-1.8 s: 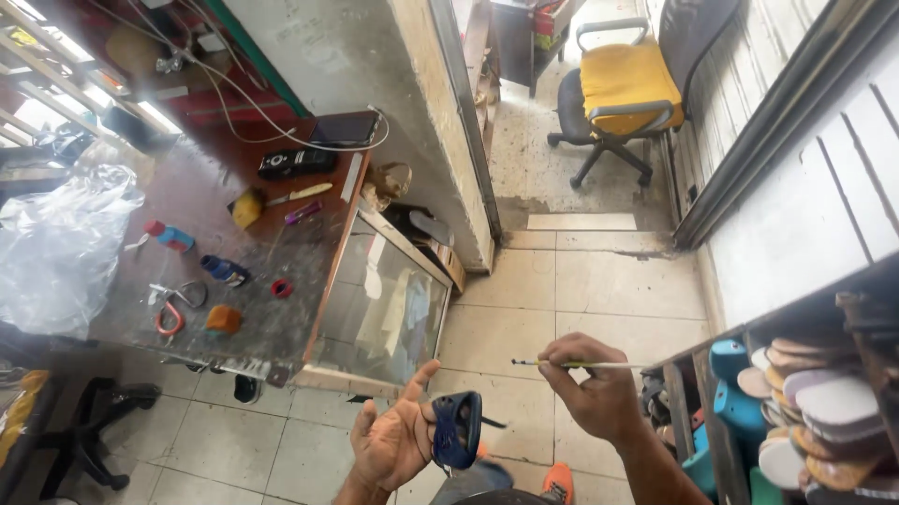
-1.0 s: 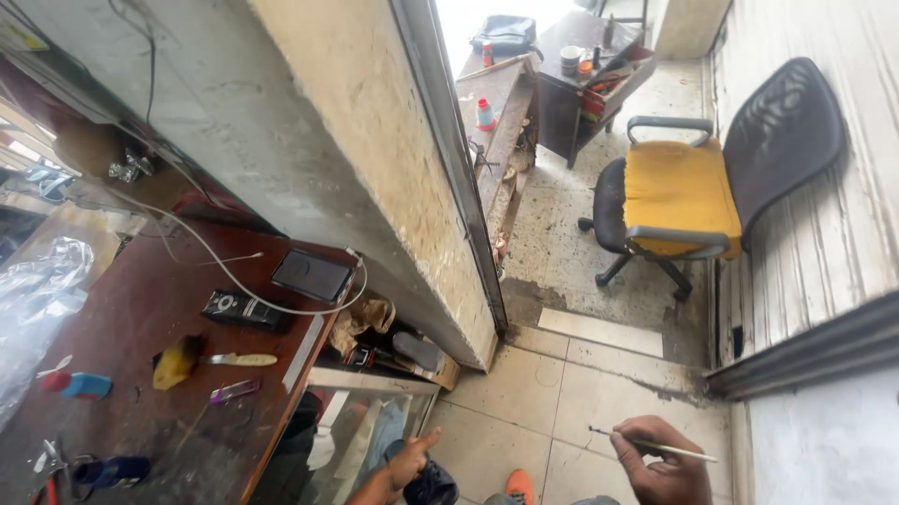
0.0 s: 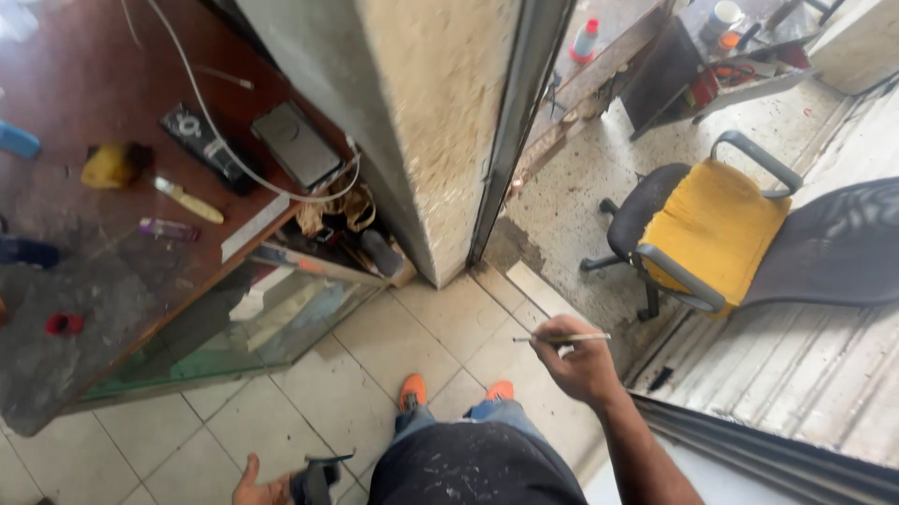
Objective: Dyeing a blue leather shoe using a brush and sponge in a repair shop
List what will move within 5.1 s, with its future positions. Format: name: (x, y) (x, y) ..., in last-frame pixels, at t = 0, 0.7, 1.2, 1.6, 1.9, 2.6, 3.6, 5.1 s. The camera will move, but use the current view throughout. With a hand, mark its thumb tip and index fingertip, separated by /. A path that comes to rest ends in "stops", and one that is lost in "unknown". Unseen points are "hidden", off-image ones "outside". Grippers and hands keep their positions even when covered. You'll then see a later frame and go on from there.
blue leather heeled shoe: hidden (373, 372) outside outside outside outside outside outside
thin yellow-and-white paintbrush: (562, 338) (502, 408) outside outside outside outside outside outside
right hand: (533, 338)/(537, 345) (483, 381)/(476, 369) outside/(426, 493) outside outside outside outside outside

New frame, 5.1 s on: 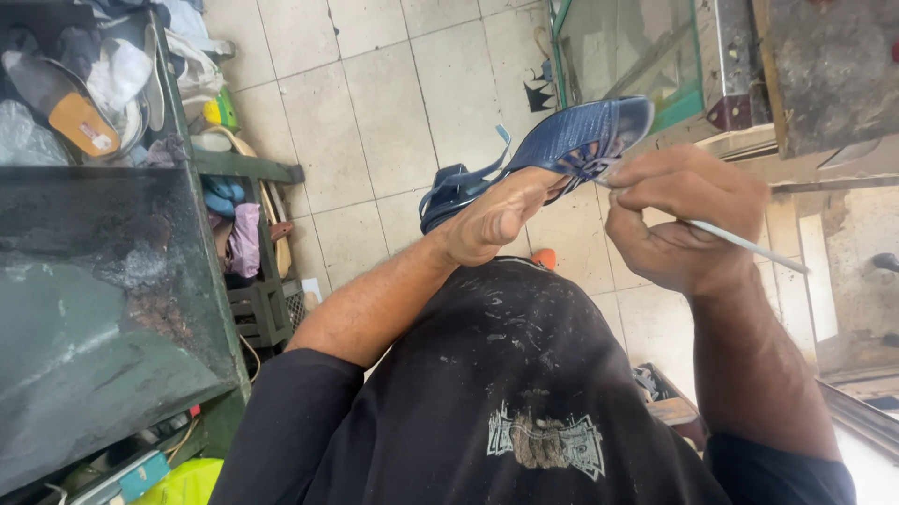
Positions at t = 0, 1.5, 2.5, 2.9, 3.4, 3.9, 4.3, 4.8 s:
blue leather heeled shoe: (565, 144) (589, 138) (572, 135) (581, 147) (586, 159) (576, 169) stops
thin yellow-and-white paintbrush: (697, 223) (708, 233) (751, 238) (748, 230) (704, 240) (723, 230) (740, 230) (732, 221)
left hand: (515, 218)/(620, 150) (427, 162)/(589, 138) (384, 147)/(560, 121) (404, 167)/(569, 141) (438, 188)/(585, 163) (459, 207)/(583, 186) (457, 206)/(577, 190) (449, 195)/(583, 181)
right hand: (616, 195)/(617, 203) (628, 204)/(627, 216) (644, 207)/(637, 234) (670, 184)/(674, 204) (631, 203)/(636, 217) (629, 193)/(632, 211) (648, 193)/(650, 211) (639, 189)/(651, 204)

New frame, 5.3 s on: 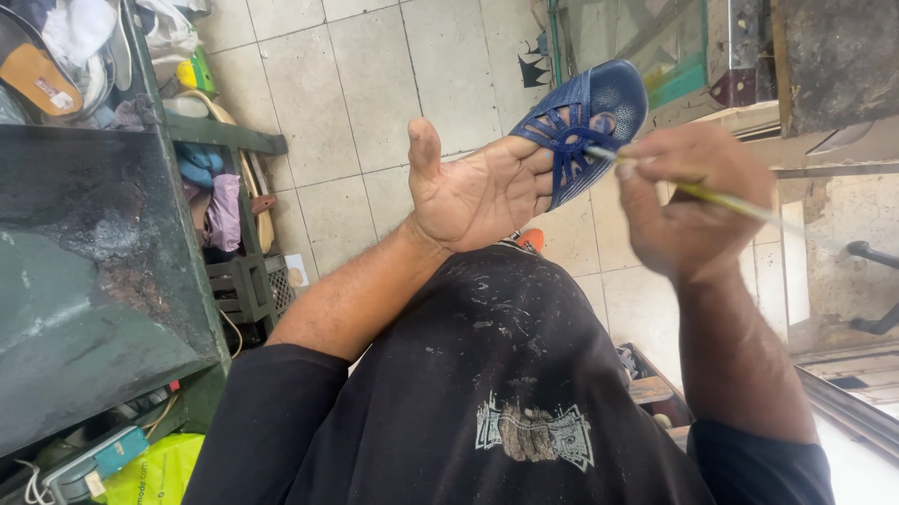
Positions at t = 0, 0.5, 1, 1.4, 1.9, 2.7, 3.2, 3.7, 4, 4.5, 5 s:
blue leather heeled shoe: (577, 130) (574, 122) (579, 125) (579, 127) (580, 130) (577, 140) (572, 147) (536, 160) (528, 166) (520, 165) (515, 166)
thin yellow-and-white paintbrush: (700, 191) (705, 214) (685, 213) (699, 201) (675, 219) (705, 215) (683, 220) (684, 230) (684, 236) (677, 242) (706, 214)
left hand: (414, 123)/(583, 123) (418, 121)/(576, 116) (439, 139)/(579, 137) (441, 138)/(586, 135) (447, 141)/(592, 136) (436, 150)/(584, 147) (461, 170)/(589, 157) (514, 225)/(587, 193) (561, 276)/(586, 215) (571, 302)/(584, 187) (559, 295)/(586, 178)
right hand: (630, 165)/(633, 173) (628, 175)/(634, 191) (618, 181)/(625, 196) (621, 180)/(631, 188) (605, 186)/(613, 198) (629, 176)/(632, 190) (606, 185)/(614, 199) (598, 193)/(607, 210) (608, 198)/(611, 215) (601, 213)/(604, 224) (630, 184)/(633, 202)

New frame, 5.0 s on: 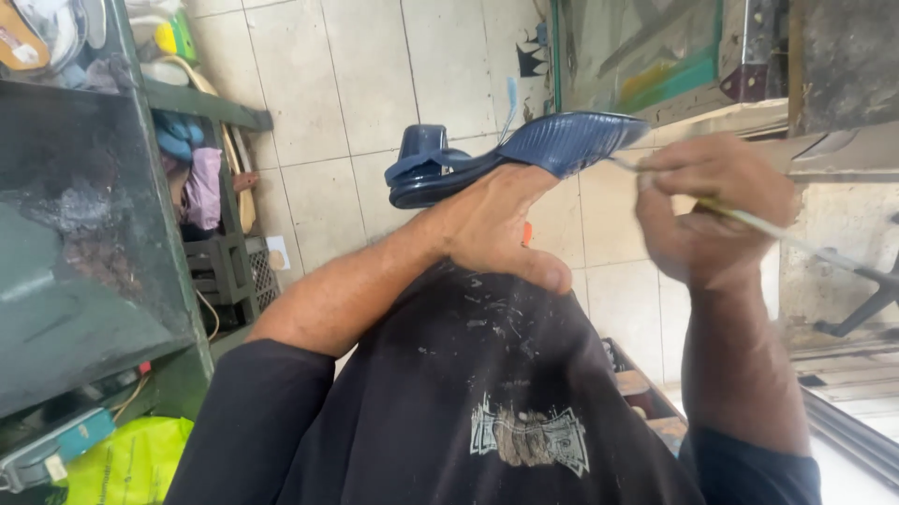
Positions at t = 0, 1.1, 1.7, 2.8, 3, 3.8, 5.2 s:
blue leather heeled shoe: (531, 150) (578, 132) (512, 104) outside outside outside outside
thin yellow-and-white paintbrush: (723, 210) (721, 190) (681, 144) outside outside outside outside
left hand: (570, 286)/(601, 167) (498, 187)/(610, 136) (385, 122)/(534, 112) outside outside outside outside
right hand: (646, 175)/(649, 194) (649, 143)/(653, 158) (574, 111)/(581, 130) outside outside outside outside

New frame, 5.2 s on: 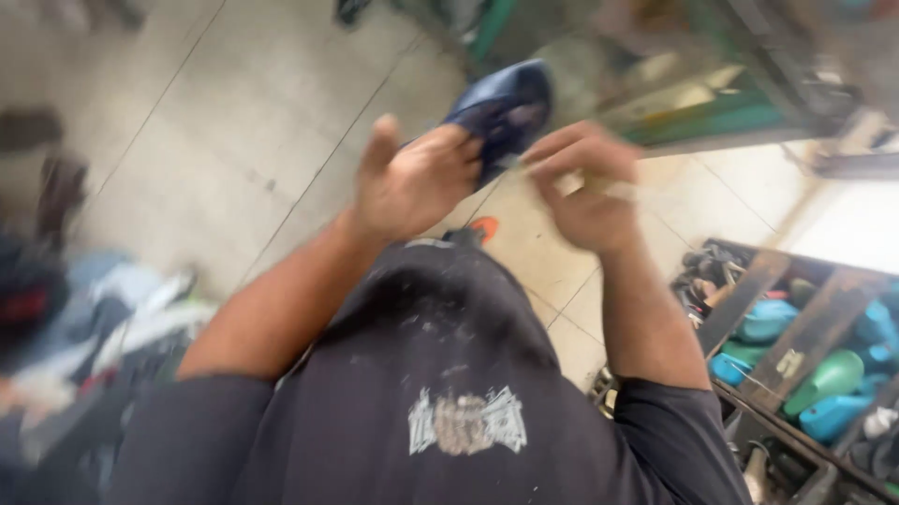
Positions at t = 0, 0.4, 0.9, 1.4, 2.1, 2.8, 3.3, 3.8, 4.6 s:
blue leather heeled shoe: (499, 119) (617, 81) outside outside (773, 100) (694, 147) (664, 144) (668, 161) (658, 139)
thin yellow-and-white paintbrush: (576, 182) (874, 74) outside outside stops
yellow-and-blue sponge: hidden outside outside outside (851, 98) (744, 147) (715, 208) (735, 150) (705, 183)
left hand: (377, 130)/(479, 140) (525, 104)/(607, 67) outside outside (725, 139)/(752, 81) (624, 206)/(698, 126) (575, 221)/(661, 119) (603, 230)/(684, 153) (570, 220)/(655, 118)
right hand: (528, 167)/(542, 182) (824, 125)/(853, 83) outside outside (805, 107)/(849, 86) (712, 150)/(736, 144) (680, 183)/(700, 178) (699, 147)/(716, 140) (681, 161)/(693, 156)

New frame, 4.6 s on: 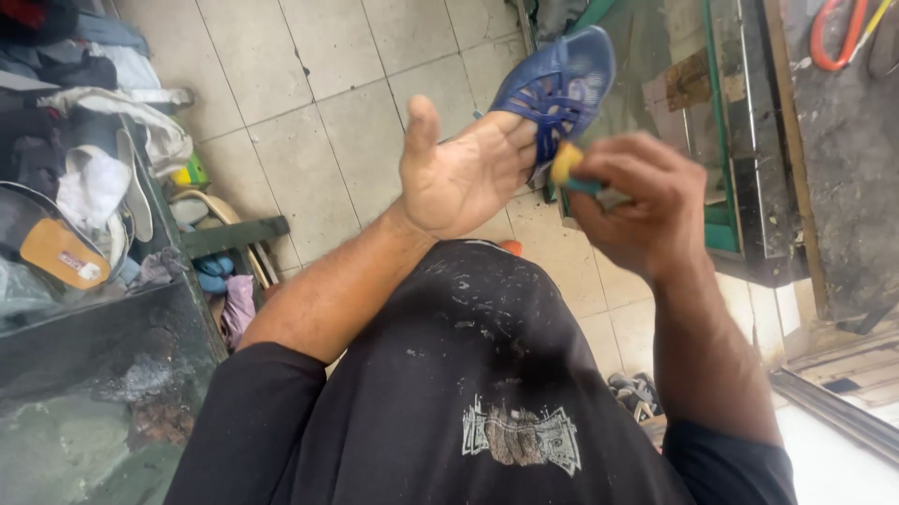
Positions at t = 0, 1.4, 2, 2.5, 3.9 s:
blue leather heeled shoe: (555, 95) (546, 109) (542, 99) (543, 78) (558, 95)
yellow-and-blue sponge: (573, 168) (600, 102) (595, 117) (561, 119) (602, 114)
left hand: (421, 105)/(575, 94) (417, 126)/(569, 99) (392, 100)/(558, 86) (414, 98)/(561, 81) (379, 93)/(556, 76)
right hand: (581, 160)/(591, 157) (600, 104)/(606, 104) (588, 121)/(605, 119) (558, 128)/(569, 132) (571, 157)/(584, 154)

